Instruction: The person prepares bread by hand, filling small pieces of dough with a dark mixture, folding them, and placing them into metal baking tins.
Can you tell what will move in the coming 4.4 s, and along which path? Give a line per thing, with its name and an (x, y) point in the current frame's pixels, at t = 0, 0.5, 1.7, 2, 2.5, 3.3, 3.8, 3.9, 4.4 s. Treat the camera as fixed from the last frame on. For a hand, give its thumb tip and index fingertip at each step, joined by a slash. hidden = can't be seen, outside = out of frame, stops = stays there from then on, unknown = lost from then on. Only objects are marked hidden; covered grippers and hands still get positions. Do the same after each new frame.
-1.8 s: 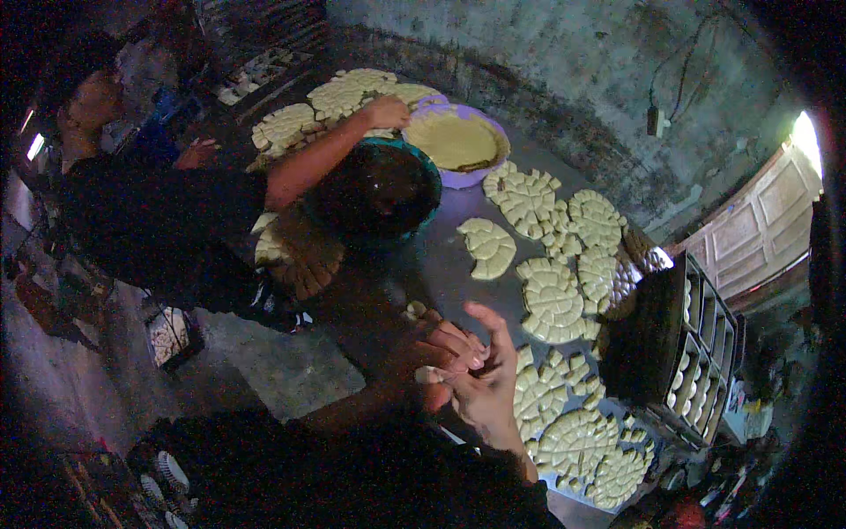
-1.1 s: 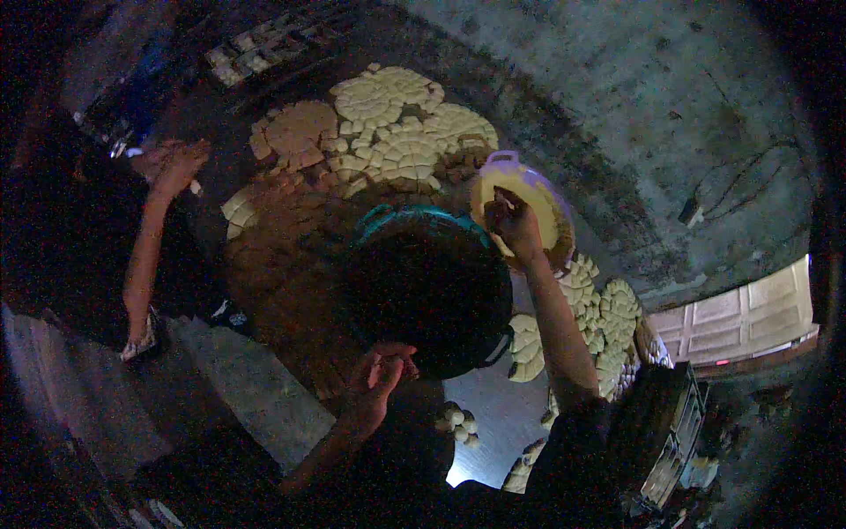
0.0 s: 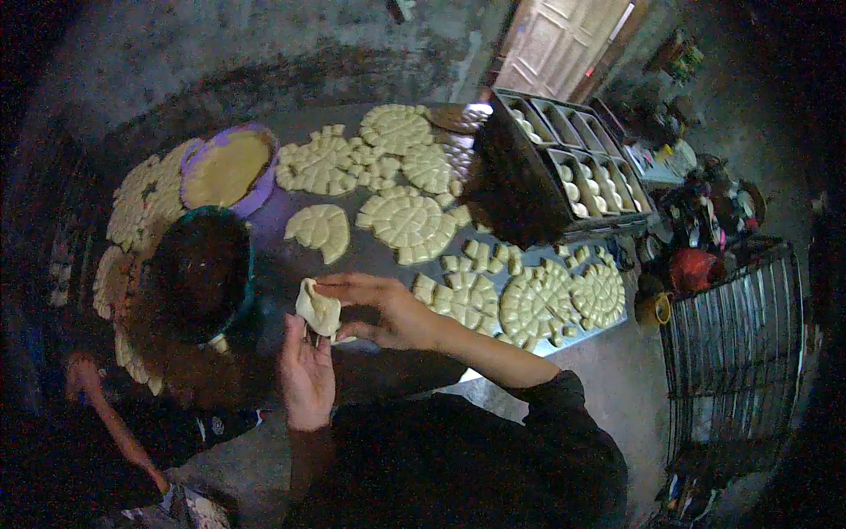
filled dough piece: (317, 308) (429, 367) (344, 355) hidden hidden hidden hidden hidden hidden
cluster of filled dough balls: (322, 332) (322, 332) (322, 332) (328, 330) (432, 241) (593, 107) (555, 130) (555, 131) (564, 129)
left hand: (292, 322)/(304, 304) (405, 360)/(406, 351) (341, 359)/(346, 357) (320, 342)/(316, 326) (321, 353)/(313, 329) (321, 433)/(321, 425) (339, 436)/(337, 432) (345, 442)/(341, 440) (353, 437)/(346, 438)
right hand: (340, 327)/(321, 299) (460, 389)/(448, 377) (347, 371)/(344, 342) (369, 322)/(364, 313) (333, 349)/(316, 337) (579, 102)/(560, 106) (541, 127)/(531, 118) (539, 126)/(527, 120) (538, 120)/(528, 114)

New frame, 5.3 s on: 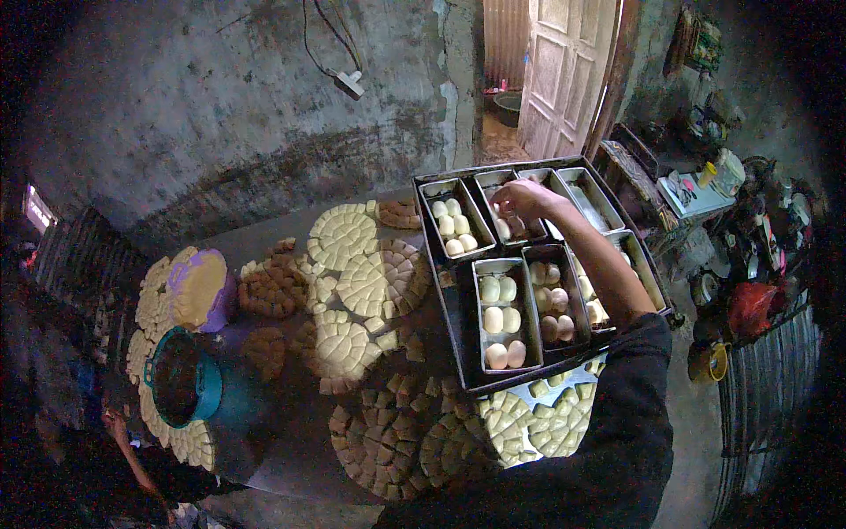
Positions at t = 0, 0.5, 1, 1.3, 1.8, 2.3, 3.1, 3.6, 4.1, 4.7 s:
small dough piece: hidden hidden hidden hidden hidden hidden hidden (288, 469) (291, 441) (291, 441)
left hand: (189, 430)/(188, 423) (109, 371)/(110, 361) (171, 353)/(173, 346) (144, 358)/(146, 350) (155, 394)/(158, 384) (295, 500)/(300, 495) (298, 504)/(304, 501) (267, 473)/(277, 472) (281, 355)/(274, 347) (286, 434)/(280, 427)
right hand: (509, 209)/(500, 202) (515, 228)/(515, 219) (512, 208)/(507, 196) (496, 201)/(491, 201) (517, 196)/(509, 196) (532, 182)/(525, 191) (283, 358)/(285, 352) (293, 456)/(290, 451) (283, 369)/(285, 358) (322, 438)/(329, 430)

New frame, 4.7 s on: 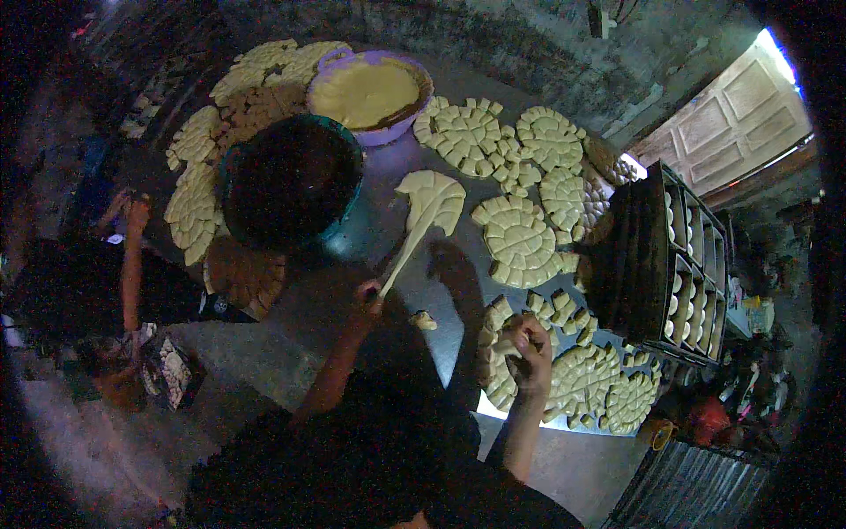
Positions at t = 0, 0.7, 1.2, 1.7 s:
small dough piece: (506, 344) (435, 272) (446, 301) (446, 301)
stretched strip of dough: (400, 261) (405, 236) (401, 246) (399, 232)
left hand: (377, 300)/(373, 290) (414, 263)/(404, 231) (377, 313)/(371, 304) (402, 245)/(390, 226)
right hand: (508, 334)/(509, 327) (444, 260)/(454, 251) (504, 291)/(497, 284) (418, 211)/(425, 211)

